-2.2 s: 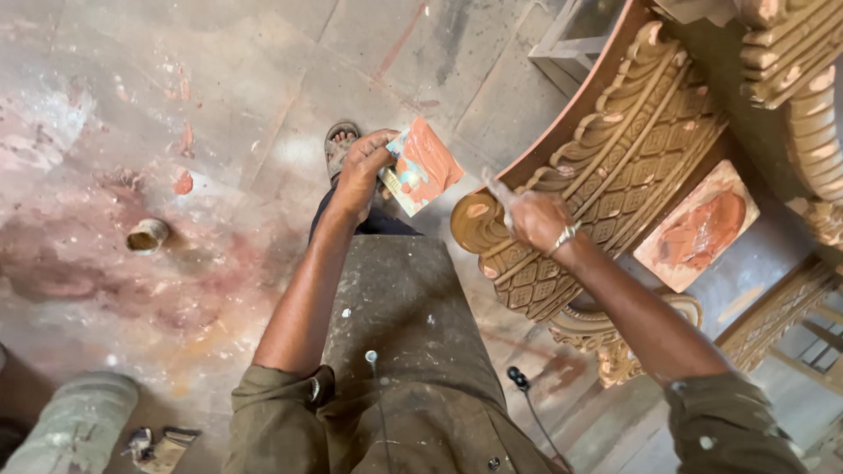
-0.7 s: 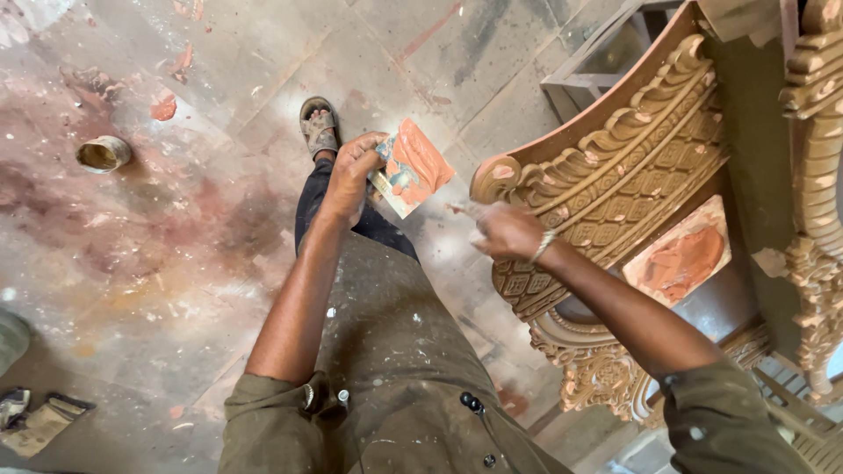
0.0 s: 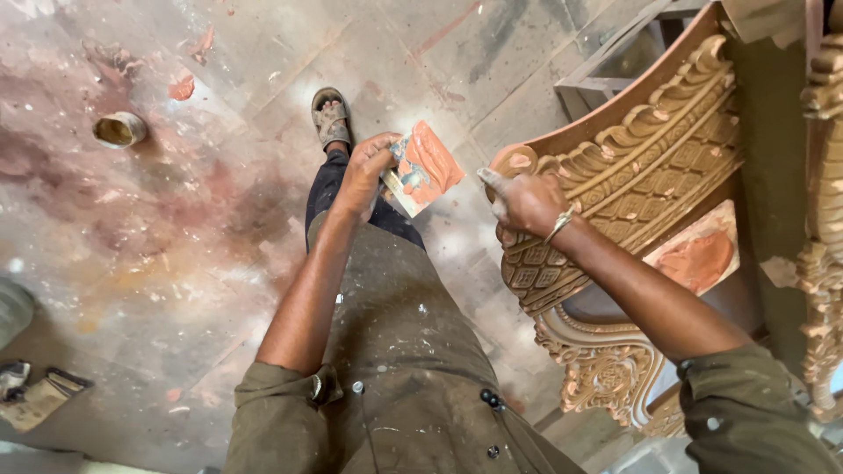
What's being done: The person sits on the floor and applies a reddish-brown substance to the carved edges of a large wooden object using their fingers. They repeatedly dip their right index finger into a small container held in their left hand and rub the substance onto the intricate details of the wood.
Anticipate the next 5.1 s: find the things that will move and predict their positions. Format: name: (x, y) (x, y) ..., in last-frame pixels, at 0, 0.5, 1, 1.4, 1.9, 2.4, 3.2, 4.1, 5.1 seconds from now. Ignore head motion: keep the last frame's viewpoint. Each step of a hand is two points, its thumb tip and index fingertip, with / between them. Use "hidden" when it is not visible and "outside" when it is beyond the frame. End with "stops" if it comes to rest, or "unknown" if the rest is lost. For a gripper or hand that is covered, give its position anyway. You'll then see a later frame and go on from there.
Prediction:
small flat scraper covered with reddish-brown putty: (423, 169) (456, 198) (538, 232) (562, 263) (572, 275) (584, 258) (573, 253) (571, 249) (557, 240)
left hand: (393, 150)/(411, 151) (434, 174)/(451, 174) (542, 210)/(567, 212) (567, 244)/(587, 249) (582, 254)/(593, 266) (591, 243)/(602, 253) (583, 238)/(594, 248) (582, 235)/(594, 244) (565, 226)/(579, 231)
right hand: (507, 205)/(489, 173) (525, 226)/(513, 205) (598, 310)/(621, 287) (608, 331)/(635, 313) (607, 336)/(630, 316) (683, 344)/(731, 331) (688, 316)/(763, 328) (642, 275)/(704, 280) (646, 233)/(710, 269)

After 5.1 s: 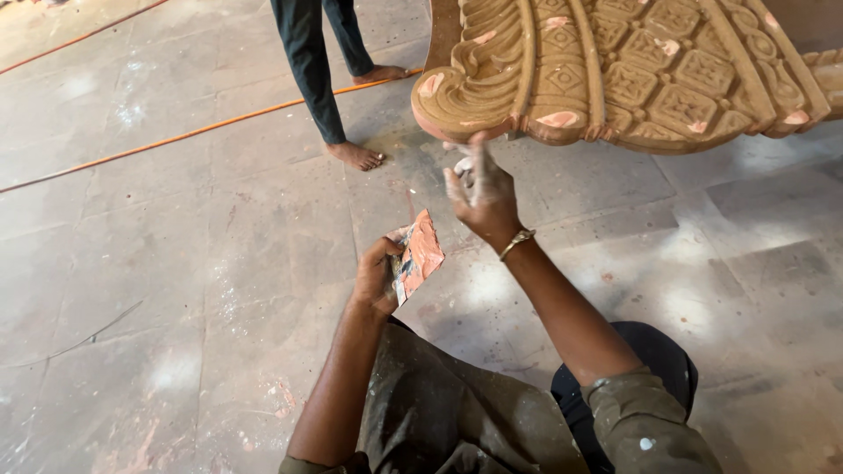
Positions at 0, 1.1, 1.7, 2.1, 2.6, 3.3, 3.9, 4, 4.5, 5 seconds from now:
small flat scraper covered with reddish-brown putty: (416, 257) (407, 258) (413, 255) (425, 273) (456, 262) (438, 246) (437, 248) (437, 248) (437, 251) (425, 259)
left hand: (399, 247)/(425, 229) (392, 248)/(415, 229) (396, 247)/(420, 229) (406, 256)/(434, 236) (428, 249)/(447, 240) (410, 239)/(435, 227) (410, 240)/(429, 232) (411, 240)/(429, 231) (411, 244)/(433, 232) (406, 246)/(427, 230)
right hand: (450, 169)/(495, 121) (448, 171)/(454, 131) (462, 159)/(496, 118) (461, 265)/(432, 228) (512, 288)/(476, 260) (473, 198)/(476, 137) (474, 196)/(478, 132) (479, 201)/(474, 140) (503, 188)/(471, 141) (479, 260)/(459, 223)

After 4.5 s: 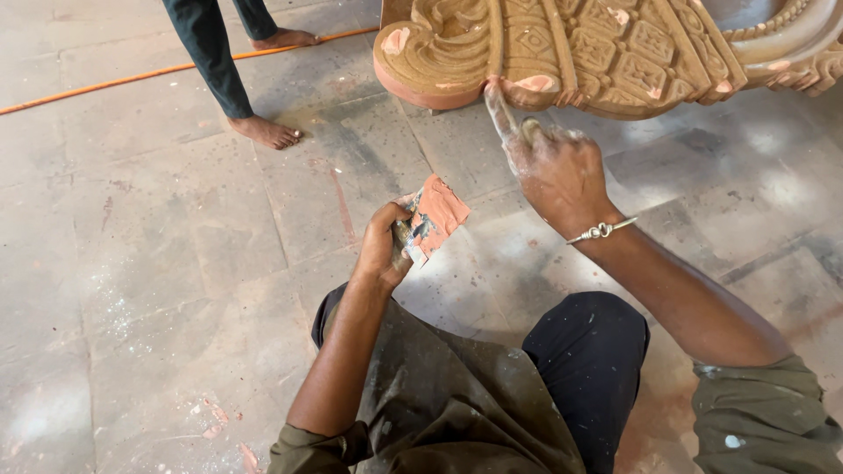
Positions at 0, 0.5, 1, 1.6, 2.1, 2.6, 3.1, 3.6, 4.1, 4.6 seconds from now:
small flat scraper covered with reddish-brown putty: (433, 219) (422, 227) (432, 229) (429, 227) (436, 237) (435, 228) (441, 215) (435, 215) (443, 220) (445, 222)
right hand: (519, 147)/(496, 96) (496, 220)/(480, 182) (483, 154)/(520, 73) (479, 150)/(506, 79) (470, 247)/(448, 194) (488, 128)/(489, 63) (512, 234)/(479, 214) (541, 145)/(573, 76) (524, 158)/(570, 88) (543, 141)/(575, 78)

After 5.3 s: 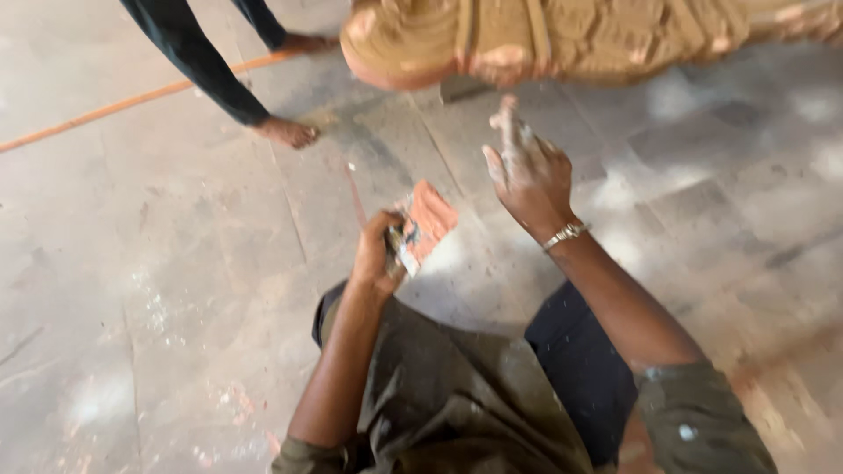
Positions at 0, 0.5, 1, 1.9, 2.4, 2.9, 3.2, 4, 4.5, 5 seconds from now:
small flat scraper covered with reddish-brown putty: (424, 226) (435, 207) (435, 206) (445, 210) (442, 208) (438, 204) (440, 213) (428, 211) (429, 220) (460, 226)
left hand: (400, 210)/(418, 201) (407, 196)/(425, 189) (412, 192)/(431, 182) (421, 199)/(441, 186) (418, 199)/(436, 190) (414, 197)/(433, 190) (413, 202)/(428, 199) (403, 203)/(422, 196) (408, 208)/(430, 197) (439, 210)/(459, 199)
right hand: (488, 142)/(517, 84) (489, 112)/(480, 68) (503, 123)/(505, 86) (552, 133)/(493, 90) (538, 118)/(497, 65) (526, 145)/(496, 100) (498, 121)/(535, 69) (509, 123)/(502, 72) (485, 122)/(526, 63) (529, 230)/(503, 196)

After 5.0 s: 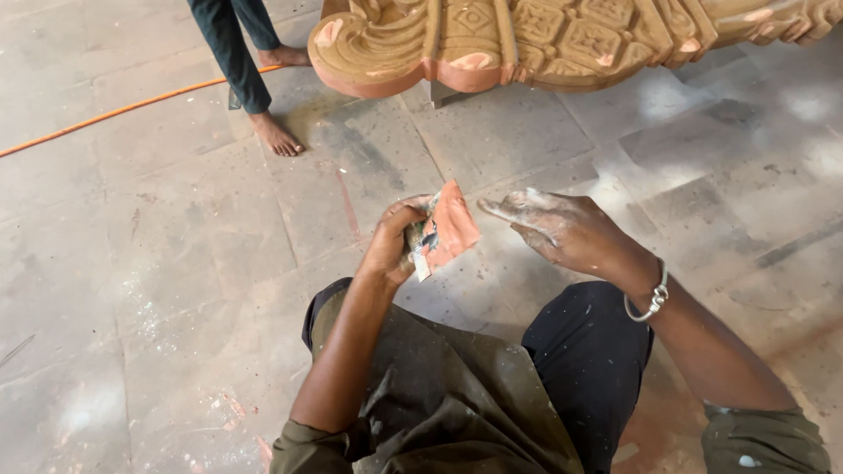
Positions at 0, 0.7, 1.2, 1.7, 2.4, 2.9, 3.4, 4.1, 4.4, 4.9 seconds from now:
small flat scraper covered with reddish-brown putty: (445, 230) (444, 209) (439, 217) (435, 218) (438, 222) (458, 238) (455, 220) (462, 226) (465, 228) (467, 232)
left hand: (424, 214)/(443, 203) (416, 201)/(428, 195) (412, 205)/(429, 197) (408, 208)/(424, 203) (414, 212)/(431, 206) (432, 217)/(452, 211) (426, 209)/(442, 201) (433, 215)/(451, 207) (438, 216)/(453, 209) (443, 217)/(464, 209)
right hand: (514, 233)/(485, 199) (519, 137)/(532, 73) (500, 153)/(516, 93) (510, 151)/(520, 88) (532, 143)/(507, 100) (521, 250)/(499, 207) (551, 210)/(549, 166) (587, 115)/(642, 65) (600, 121)/(657, 66) (600, 126)/(655, 75)

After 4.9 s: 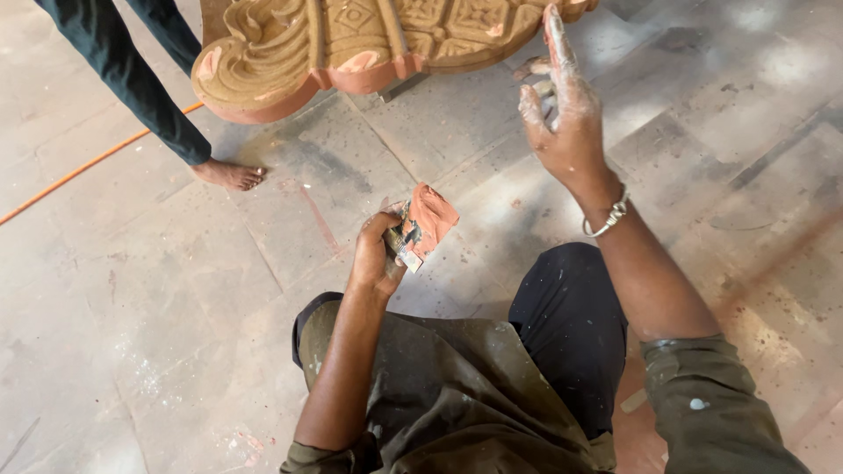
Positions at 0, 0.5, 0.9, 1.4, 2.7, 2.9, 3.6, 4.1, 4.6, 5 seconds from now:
small flat scraper covered with reddish-brown putty: (424, 226) (416, 231) (413, 234) (411, 235) (407, 229) (401, 226) (390, 229) (386, 231) (392, 229) (392, 227)
left hand: (396, 217)/(416, 205) (388, 221)/(402, 212) (385, 225)/(403, 213) (387, 226)/(405, 213) (380, 220)/(396, 209) (375, 219)/(395, 205) (362, 218)/(379, 207) stops
right hand: (526, 93)/(561, 30) (465, 91)/(547, 45) (481, 91)/(556, 33) (474, 87)/(558, 22) (461, 79)/(539, 36) (435, 146)/(461, 100) (422, 110)/(467, 63) (437, 91)/(517, 50) (452, 97)/(548, 42) (421, 99)/(459, 43)

